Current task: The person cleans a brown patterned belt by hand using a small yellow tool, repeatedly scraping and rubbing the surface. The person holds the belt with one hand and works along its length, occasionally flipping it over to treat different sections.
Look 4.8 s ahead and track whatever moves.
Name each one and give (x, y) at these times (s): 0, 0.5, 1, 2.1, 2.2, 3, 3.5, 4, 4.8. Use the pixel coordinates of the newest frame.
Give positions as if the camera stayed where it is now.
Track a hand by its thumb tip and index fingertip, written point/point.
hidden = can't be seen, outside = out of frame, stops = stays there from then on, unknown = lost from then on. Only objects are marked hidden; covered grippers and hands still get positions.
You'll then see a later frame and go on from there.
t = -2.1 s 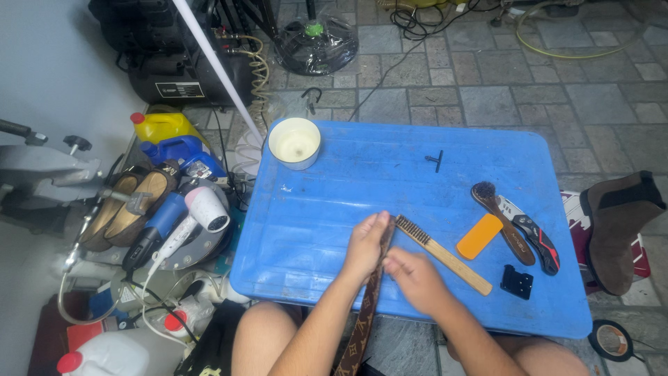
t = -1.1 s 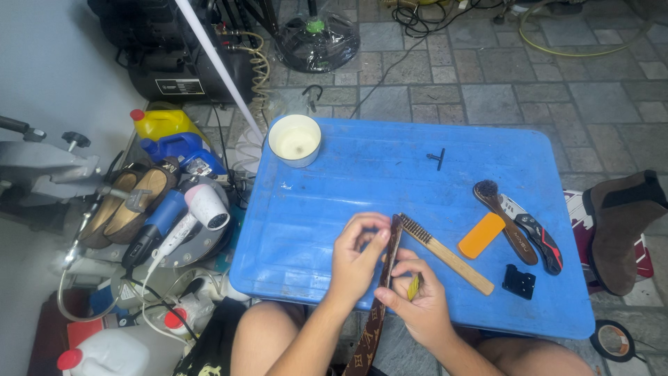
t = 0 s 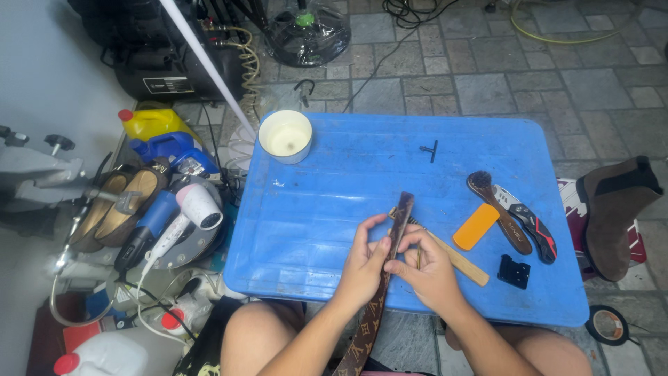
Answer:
brown patterned belt: (382, 284) (373, 287) stops
small yellow scraper tool: (420, 258) (415, 225) (420, 249) hidden hidden hidden hidden hidden (402, 256)
left hand: (386, 240)/(385, 223) (394, 227)/(402, 209) (392, 228)/(399, 212) (387, 224)/(395, 211) (387, 224)/(395, 210) (386, 223)/(392, 209) stops
right hand: (388, 264)/(400, 249) (415, 232)/(407, 237) (406, 238)/(404, 239) (396, 242)/(393, 246) (394, 243)/(392, 248) (393, 241)/(392, 247) (383, 250)/(388, 257) (389, 247)/(388, 252) (384, 250)/(386, 256)

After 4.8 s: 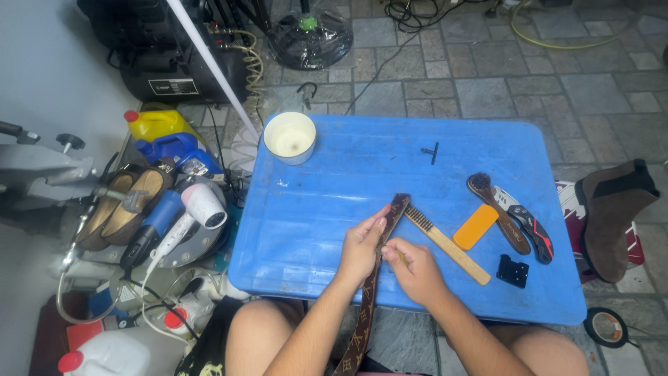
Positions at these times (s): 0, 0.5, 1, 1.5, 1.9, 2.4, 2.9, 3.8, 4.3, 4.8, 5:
brown patterned belt: (371, 286) (370, 287) (374, 287) (352, 296) (354, 291) (356, 290) stops
small yellow scraper tool: (402, 257) (399, 261) (412, 241) (412, 228) (397, 235) hidden hidden (376, 247) (375, 249) (386, 227) (380, 236)
left hand: (384, 222)/(391, 209) (384, 221)/(389, 208) (387, 234)/(394, 209) (369, 235)/(381, 222) (371, 228)/(383, 217) stops
right hand: (385, 251)/(386, 257) (383, 258)/(386, 266) (393, 242)/(402, 230) (398, 230)/(399, 225) (401, 232)/(393, 243) (389, 237)/(385, 248) (387, 237)/(383, 248) (381, 243)/(380, 252) (379, 245)/(378, 252) (391, 228)/(390, 240) (388, 236)/(387, 245)

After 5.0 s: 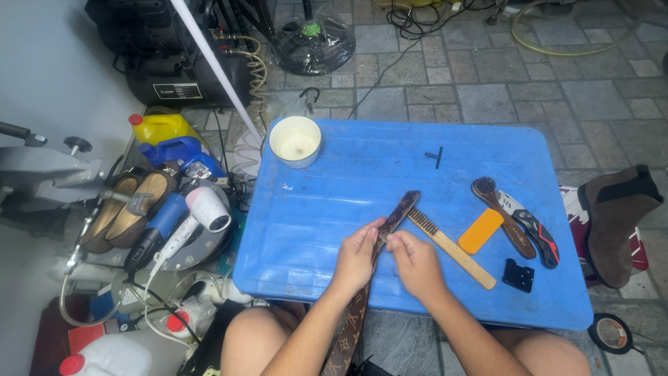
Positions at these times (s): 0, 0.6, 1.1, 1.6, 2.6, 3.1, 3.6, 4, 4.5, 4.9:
brown patterned belt: (362, 289) (362, 289) (361, 291) (362, 288) (412, 284) (384, 282) (360, 279) (363, 279) stops
small yellow scraper tool: (384, 238) (383, 233) (381, 239) (396, 240) (428, 242) (414, 241) (380, 253) (376, 251) stops
left hand: (375, 229)/(386, 220) (373, 229)/(386, 221) (371, 230)/(383, 221) (371, 231)/(381, 219) (360, 365)/(361, 337) (387, 241)/(390, 231) (374, 218)/(380, 217) stops
right hand: (392, 238)/(390, 248) (391, 237)/(387, 244) (384, 242)/(381, 250) (390, 239)/(386, 250) (407, 237)/(415, 245) (391, 236)/(397, 237) (385, 250)/(383, 262) stops

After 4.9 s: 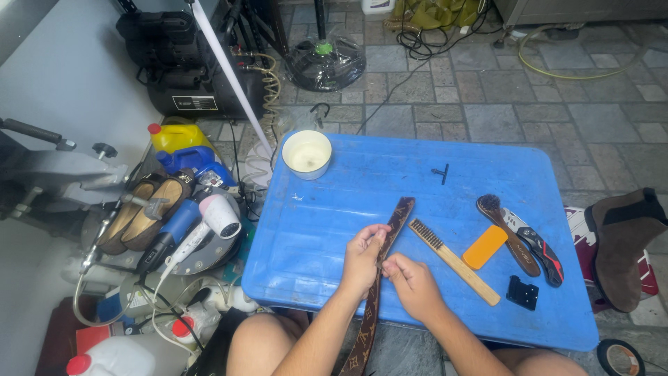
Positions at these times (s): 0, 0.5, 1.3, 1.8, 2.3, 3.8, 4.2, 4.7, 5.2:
small yellow scraper tool: (381, 265) (383, 266) (383, 264) (384, 263) (379, 274) hidden (398, 282) (398, 280) (391, 289)
right hand: (388, 264)/(387, 271) (390, 260)/(389, 269) (385, 270)/(388, 280) (389, 260)/(388, 268) (383, 269)/(386, 278) (381, 278)/(385, 285) (381, 274)/(385, 282) (383, 272)/(383, 278) (371, 301)/(384, 291)

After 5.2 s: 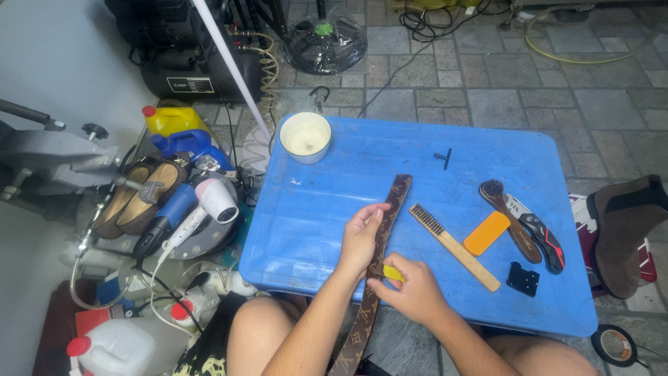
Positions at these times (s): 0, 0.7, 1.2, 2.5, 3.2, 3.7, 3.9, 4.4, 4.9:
small yellow scraper tool: (392, 273) (400, 245) (390, 245) (384, 250) hidden hidden hidden hidden hidden
left hand: (382, 211)/(390, 205) (384, 232)/(394, 223) (383, 231)/(391, 221) (381, 230)/(389, 223) (380, 229)/(388, 221) stops
right hand: (372, 284)/(385, 274) (406, 242)/(396, 249) (395, 243)/(391, 252) (389, 248)/(388, 253) (393, 239)/(391, 253) (385, 255)/(381, 258) (389, 242)/(387, 254) stops

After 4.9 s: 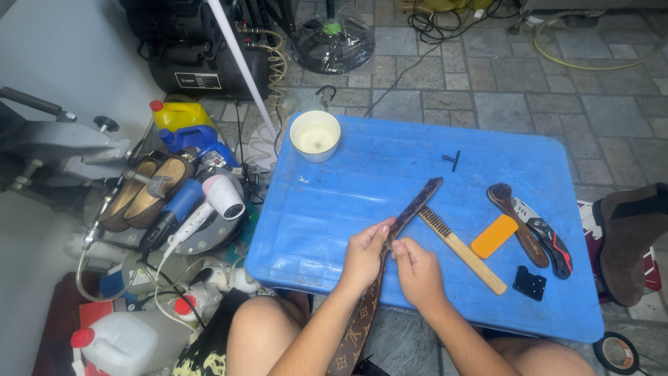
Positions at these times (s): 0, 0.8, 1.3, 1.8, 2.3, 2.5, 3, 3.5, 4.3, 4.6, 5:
small yellow scraper tool: hidden hidden hidden (384, 257) (390, 255) (392, 255) (398, 253) (408, 241) (410, 260) stops
left hand: (385, 227)/(393, 220) (387, 228)/(393, 220) (386, 227)/(392, 219) (386, 225)/(392, 217) (384, 223)/(391, 214) (385, 224)/(391, 215) (388, 231)/(395, 216) (372, 239)/(374, 231) (382, 230)/(388, 229) stops
right hand: (396, 242)/(394, 254) (388, 256)/(388, 263) (388, 258)/(386, 263) (388, 253)/(387, 261) (388, 254)/(388, 264) (389, 248)/(389, 257) (406, 248)/(396, 258) (410, 247)/(403, 243) (393, 254)/(395, 251) stops

